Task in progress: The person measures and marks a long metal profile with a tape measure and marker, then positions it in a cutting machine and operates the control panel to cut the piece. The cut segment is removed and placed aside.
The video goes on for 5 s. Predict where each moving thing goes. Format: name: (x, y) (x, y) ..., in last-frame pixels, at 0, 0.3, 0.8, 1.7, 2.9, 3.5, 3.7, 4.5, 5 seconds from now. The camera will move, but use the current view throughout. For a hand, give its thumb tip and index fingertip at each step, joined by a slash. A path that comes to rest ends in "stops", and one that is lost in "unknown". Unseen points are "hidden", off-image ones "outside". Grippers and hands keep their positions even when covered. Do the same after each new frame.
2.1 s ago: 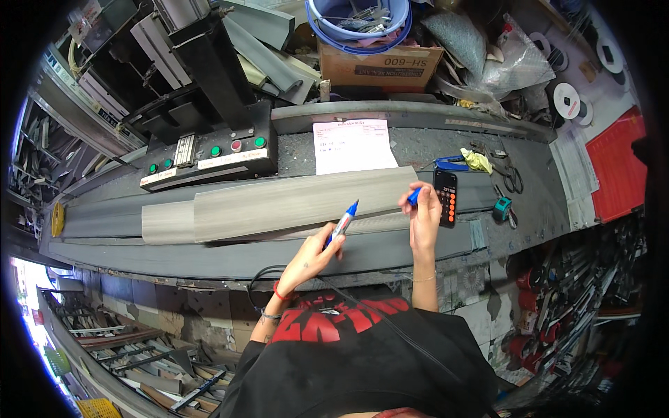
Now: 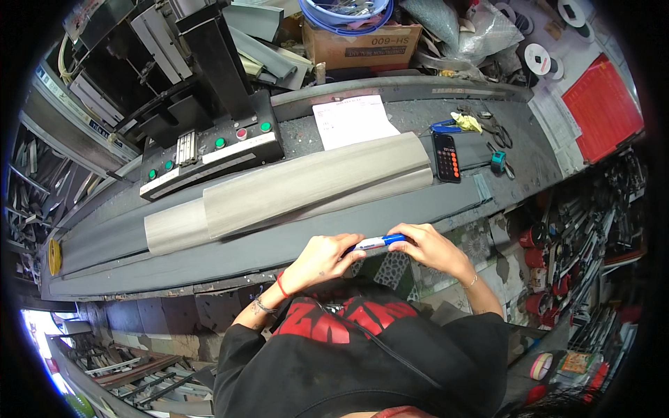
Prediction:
blue and white marker: (370, 243) (337, 209) (348, 164) (374, 130) (416, 119) (406, 190) (403, 207) (462, 210) (466, 136)
blue marker cap: (395, 239) (422, 190) hidden hidden (304, 134) (349, 191) (364, 207) (421, 212) (464, 123)
left hand: (365, 255)/(362, 242) (336, 216)/(339, 221) (340, 157)/(355, 164) (329, 126)/(328, 126) (307, 128)/(307, 117) (348, 187)/(341, 176) (360, 206)/(360, 189) (446, 205)/(440, 197) (385, 174)/(381, 165)
right hand: (392, 249)/(392, 237) (408, 197)/(412, 185) (357, 172)/(342, 150) (359, 122)/(362, 117) (402, 106)/(404, 103) (406, 176)/(392, 175) (402, 195)/(392, 195) (462, 203)/(455, 200) (484, 163)/(500, 146)

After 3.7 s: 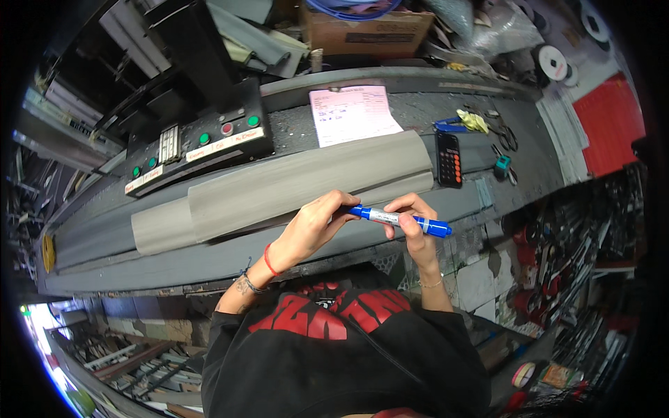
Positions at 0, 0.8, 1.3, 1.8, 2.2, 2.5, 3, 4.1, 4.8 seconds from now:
blue and white marker: (400, 220) (461, 221) (472, 137) stops
blue marker cap: (358, 211) (417, 217) (470, 122) stops
teal tape measure: (502, 166) (502, 166) (498, 165) (426, 199) (367, 200) (391, 174) (409, 148) (412, 153) (394, 162)
long beige profile: (311, 182) (311, 182) (311, 182) (311, 182) (311, 182) (311, 182) (297, 182) (268, 198) (269, 195)
left hand: (354, 219)/(354, 202) (445, 217)/(439, 206) (383, 178)/(378, 167) (406, 185)/(398, 180) (207, 222)/(209, 224) (191, 211)/(168, 202) (305, 219)/(309, 162) (241, 230)/(228, 189) (269, 224)/(257, 179)
right hand: (401, 215)/(389, 210) (462, 217)/(455, 212) (487, 166)/(506, 149) (428, 221)/(418, 157) (377, 216)/(350, 182) (400, 175)/(390, 172) (411, 147)/(402, 152) (416, 160)/(404, 147) (391, 175)/(394, 140)

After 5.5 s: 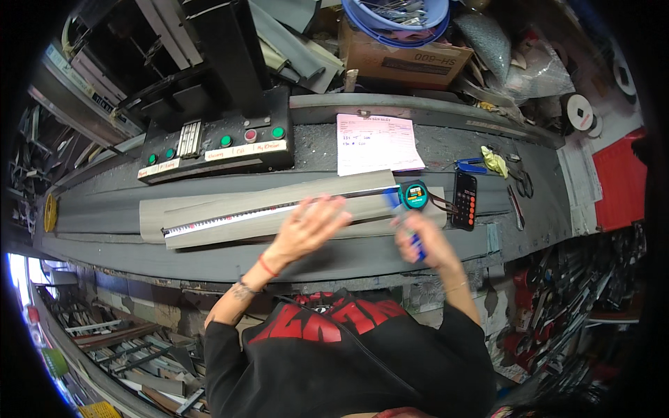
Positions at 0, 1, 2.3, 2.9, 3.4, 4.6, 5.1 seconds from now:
blue and white marker: (409, 230) (443, 197) (442, 187) (427, 184) (441, 191) (450, 207) (446, 226)
blue marker cap: (392, 199) (434, 185) hidden hidden hidden (453, 182) (447, 194)
teal tape measure: (414, 195) (414, 195) (422, 189) (405, 189) (422, 197) (434, 204) (426, 212)
left hand: (327, 226)/(344, 213) (248, 200)/(243, 188) (261, 207)/(252, 204) (167, 224)/(167, 230) (173, 228)/(168, 230) (361, 225)/(369, 210) (361, 224)/(372, 208)
right hand: (415, 218)/(402, 226) (438, 212)/(419, 191) (420, 188)/(438, 171) (405, 187)/(423, 169) (420, 194)/(436, 177) (431, 213)/(446, 195) (431, 220)/(437, 197)

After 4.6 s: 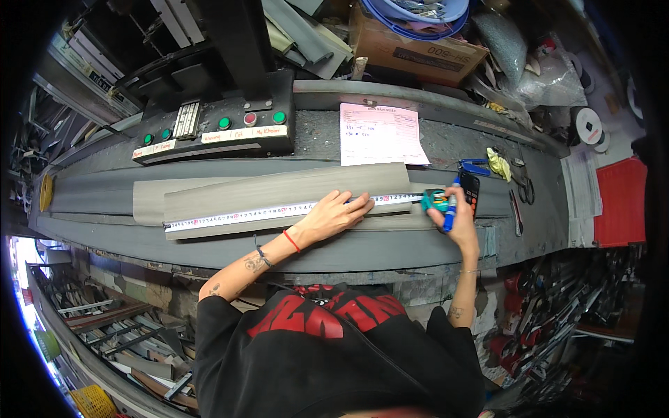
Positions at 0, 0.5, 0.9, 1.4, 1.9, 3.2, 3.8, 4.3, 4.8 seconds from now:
blue and white marker: (452, 208) (446, 227) (420, 226) (422, 223) (419, 215) (449, 201) (441, 176) (471, 183) (476, 184)
blue marker cap: (457, 183) (450, 195) (400, 203) (432, 189) (427, 182) hidden hidden hidden hidden
teal tape measure: (435, 202) (425, 209) (431, 209) (421, 208) (420, 210) (430, 194) (422, 186) (446, 193) (449, 190)
left hand: (359, 218)/(368, 203) (359, 217)/(371, 201) (358, 217)/(370, 201) (361, 219)/(373, 203) (360, 222)/(372, 205) (345, 193)/(334, 190) (326, 194)/(315, 192) (321, 198)/(312, 194) (294, 202)/(283, 201)
right hand: (431, 211)/(448, 195) (432, 220)/(439, 197) (400, 207)/(403, 204) (408, 199)/(419, 191) (409, 194)/(416, 184) (429, 196)/(441, 176) (418, 163)/(427, 150) (453, 173)/(461, 164) (458, 176)/(469, 164)

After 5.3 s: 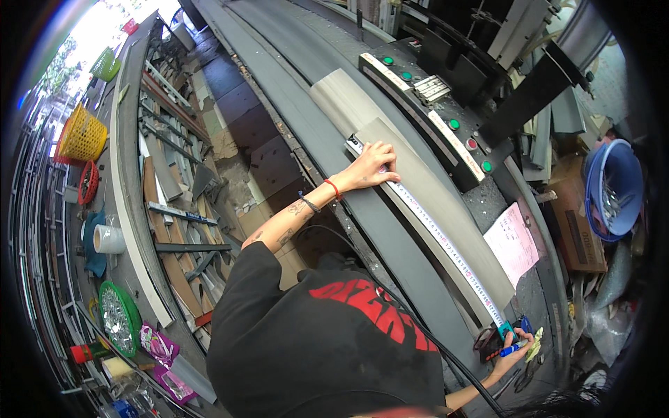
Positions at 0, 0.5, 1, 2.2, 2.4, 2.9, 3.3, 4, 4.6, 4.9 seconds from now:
blue and white marker: (514, 348) (502, 347) (488, 343) (485, 345) (490, 346) (509, 344) (504, 344) (501, 341) (503, 351) (499, 351)
left hand: (399, 182)/(389, 172) (440, 242)/(440, 236) (471, 290)/(472, 281) (356, 158)/(366, 154) (351, 156)/(356, 151) (344, 152)/(342, 148) (352, 147)/(350, 147) (352, 155)/(350, 149) (348, 141)/(349, 132) (396, 186)/(401, 186)
right hand: (511, 333)/(523, 333) (498, 330)/(515, 329) (485, 329)/(502, 329) (488, 327)/(500, 328) (492, 328)/(504, 327) (506, 327)/(518, 324) (501, 330)/(515, 326) (502, 325)/(515, 322) (501, 338)/(514, 335) (498, 336)/(511, 335)

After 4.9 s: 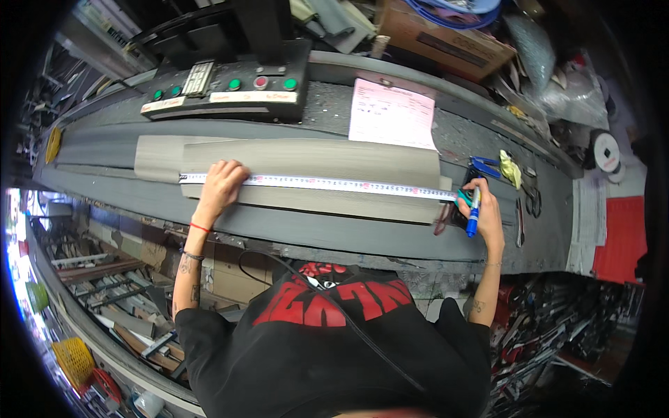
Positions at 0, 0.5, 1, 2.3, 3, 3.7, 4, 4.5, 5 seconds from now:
blue and white marker: (475, 211) (472, 221) (475, 182) (450, 159) (470, 171) (443, 187) (438, 190) (438, 202) (420, 196)
blue marker cap: hidden hidden hidden hidden hidden (449, 153) (440, 156) (414, 174) (396, 177)
teal tape measure: (464, 200) (465, 207) (465, 186) (430, 156) (456, 163) (439, 170) (433, 172) (437, 183) hidden
long beige profile: (311, 179) (314, 176) (302, 152) (291, 142) (285, 154) stops
left hand: (242, 177)/(245, 173) (325, 204)/(329, 182) (334, 182)/(330, 160) (252, 143)/(248, 140) (252, 149)/(245, 145) (349, 157)/(341, 153) stops
right hand: (461, 200)/(473, 188) (460, 206)/(471, 195) (463, 177)/(470, 167) (435, 151)/(442, 138) (458, 158)/(464, 147) (437, 172)/(441, 162) (423, 174)/(434, 165) (410, 176)/(413, 166) (398, 177)/(405, 179)

